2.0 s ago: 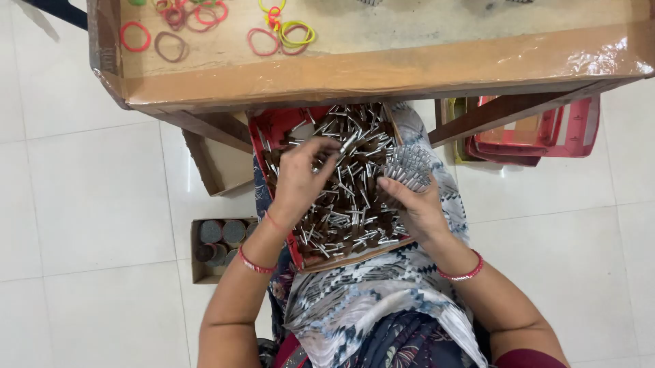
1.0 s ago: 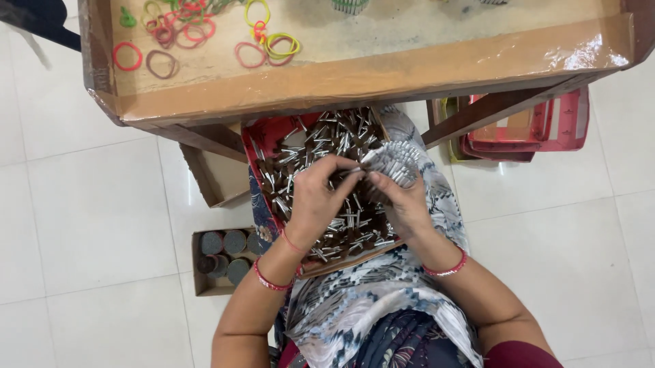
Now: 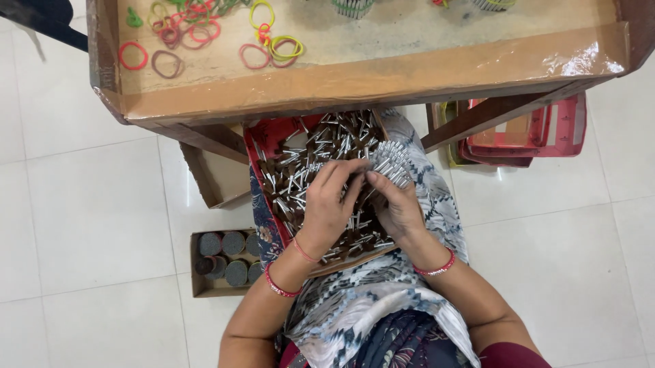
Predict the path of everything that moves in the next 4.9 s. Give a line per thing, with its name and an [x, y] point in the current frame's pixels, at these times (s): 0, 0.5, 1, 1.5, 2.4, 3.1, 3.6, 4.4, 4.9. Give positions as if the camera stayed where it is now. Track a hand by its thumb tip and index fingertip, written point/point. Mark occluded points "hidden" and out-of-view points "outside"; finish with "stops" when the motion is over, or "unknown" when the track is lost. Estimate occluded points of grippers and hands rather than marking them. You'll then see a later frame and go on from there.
bundle of brown brush heads with silver ferrules: [389, 168] [396, 161] [383, 165] [383, 176] [376, 179] [378, 189] [372, 194] [378, 198] [376, 182]
left hand: [362, 178]/[365, 164] [354, 189]/[350, 179] [362, 170]/[362, 156] [385, 227]/[388, 152] [383, 222]/[384, 144] [373, 216]/[397, 165] [361, 211]/[386, 168] [370, 225]/[388, 187] [342, 200]/[345, 154]
right hand: [374, 177]/[374, 164] [385, 167]/[378, 159] [372, 179]/[365, 166] [374, 183]/[370, 158] [364, 190]/[361, 164] [359, 199]/[358, 164] [356, 210]/[355, 167] [366, 209]/[358, 185] [360, 206]/[359, 172]

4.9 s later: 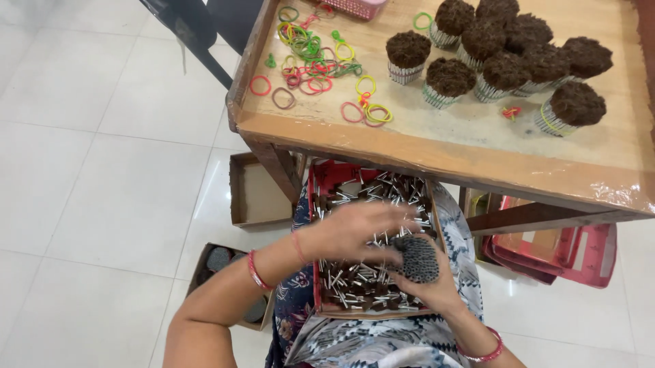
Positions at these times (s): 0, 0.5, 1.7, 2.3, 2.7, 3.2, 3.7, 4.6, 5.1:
bundle of brown brush heads with silver ferrules: [414, 260] [440, 233] [404, 262] [415, 258] [420, 246] [433, 142] [424, 102] [444, 105] [444, 111]
left hand: [399, 257]/[414, 221] [377, 213]/[380, 200] [419, 292]/[425, 233] [409, 287]/[420, 216] [416, 264]/[436, 220] [382, 116]/[383, 85] [401, 126]/[395, 93] [438, 125]/[438, 77] [459, 134]/[471, 64]
right hand: [394, 277]/[402, 246] [415, 246]/[427, 222] [394, 273]/[416, 234] [393, 275]/[415, 239] [399, 268]/[411, 235] [421, 164]/[438, 122] [454, 119]/[440, 80] [452, 136]/[453, 89] [444, 143]/[454, 105]

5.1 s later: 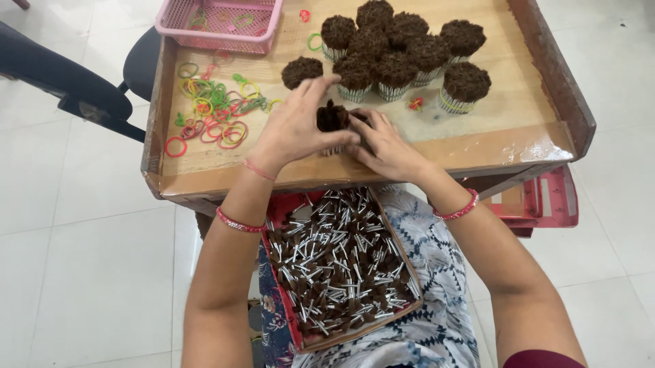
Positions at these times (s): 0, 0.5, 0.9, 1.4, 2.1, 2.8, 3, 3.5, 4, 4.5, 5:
bundle of brown brush heads with silver ferrules: [332, 125] [334, 125] [349, 133] [335, 127] [346, 128] [358, 129] [355, 129] [348, 129] stops
left hand: [352, 140]/[337, 80] [365, 117]/[347, 77] [355, 147]/[356, 100] [345, 144]/[331, 84] [361, 129]/[361, 102] [376, 113]/[371, 68] [373, 131]/[376, 109] [359, 141]/[358, 108] [349, 151]/[350, 103] [373, 116]/[366, 91] [355, 134]/[351, 105]
right hand: [353, 150]/[350, 116] [385, 130]/[370, 114] [384, 128]/[372, 114] [358, 153]/[358, 121] [375, 140]/[371, 119] [392, 120]/[389, 107] [394, 121]/[393, 108] [397, 119]/[396, 108] [392, 119]/[391, 111] stops

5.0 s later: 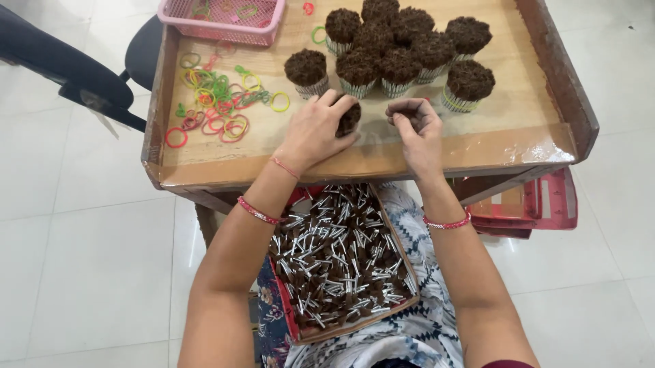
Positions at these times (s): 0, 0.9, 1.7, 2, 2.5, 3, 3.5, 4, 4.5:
bundle of brown brush heads with silver ferrules: [347, 119] [348, 115] [353, 129] [350, 117] [341, 122] [345, 111] [338, 101] hidden hidden
bundle of brown brush heads with silver ferrules: [306, 73] [306, 73] [306, 73] [306, 73] [306, 73] [336, 78] hidden hidden hidden
bundle of brown brush heads with silver ferrules: [399, 72] [399, 72] [399, 72] [399, 72] [399, 72] [405, 81] [386, 93] hidden hidden
left hand: [357, 128]/[354, 98] [354, 136]/[353, 100] [356, 105]/[356, 68] [370, 127]/[350, 75] [353, 148]/[353, 96] [343, 141]/[326, 59] [331, 168]/[324, 134] [281, 238]/[281, 231] [283, 243]/[284, 236]
right hand: [396, 113]/[395, 106] [391, 116]/[390, 110] [366, 148]/[367, 115] [381, 127]/[376, 106] [383, 128]/[379, 113] [364, 127]/[381, 97] [362, 157]/[368, 140] [363, 263]/[358, 243] [337, 270]/[336, 245]

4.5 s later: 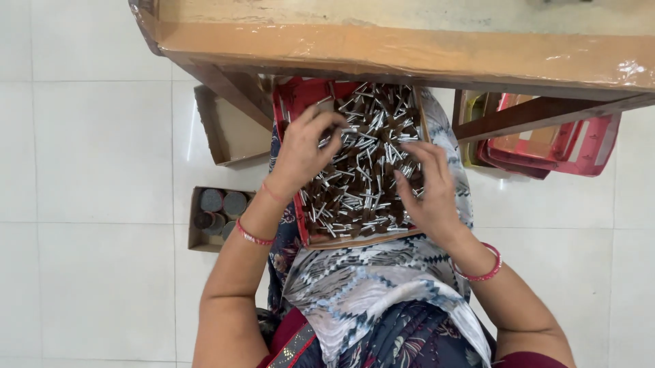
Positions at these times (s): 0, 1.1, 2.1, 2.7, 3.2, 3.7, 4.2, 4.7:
small bunch of brown brush heads with silver ferrules: hidden [376, 189] [381, 176] [381, 178] [380, 180] [378, 185] [384, 189] [376, 190]
left hand: [337, 129]/[340, 120] [370, 200]/[371, 189] [378, 185]/[376, 175] [372, 169]/[380, 157] [376, 184]/[391, 168] [372, 200]/[380, 187] [325, 143]/[323, 129] [330, 151]/[328, 143]
right hand: [400, 172]/[409, 144] [382, 182]/[368, 179] [390, 169]/[377, 161] [372, 180]/[367, 180] [369, 188]/[363, 178] [377, 180]/[364, 176] [376, 187]/[373, 195] [372, 182]/[361, 180]

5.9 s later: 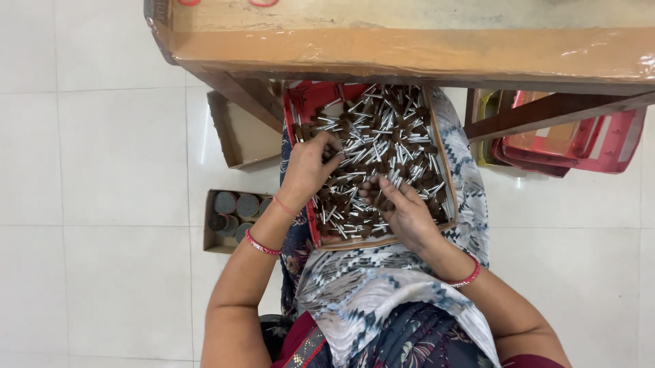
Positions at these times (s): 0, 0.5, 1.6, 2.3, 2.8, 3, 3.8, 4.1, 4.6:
small bunch of brown brush heads with silver ferrules: [388, 186] [388, 175] [404, 187] [414, 180] [395, 179] [399, 172] [393, 198] [397, 194] [385, 174]
left hand: [342, 158]/[336, 145] [351, 166]/[357, 145] [351, 154]/[346, 146] [362, 171]/[354, 149] [376, 190]/[375, 175] [364, 184]/[362, 172] [383, 224]/[403, 181] [323, 133]/[319, 124] [370, 180]/[367, 165]
right hand: [386, 181]/[374, 181] [392, 165]/[377, 166] [394, 183]/[397, 199] [407, 174]/[401, 182] [389, 177]/[379, 171] [394, 168]/[384, 166] [376, 201]/[368, 192] [380, 191]/[385, 207] [379, 165]/[369, 168]

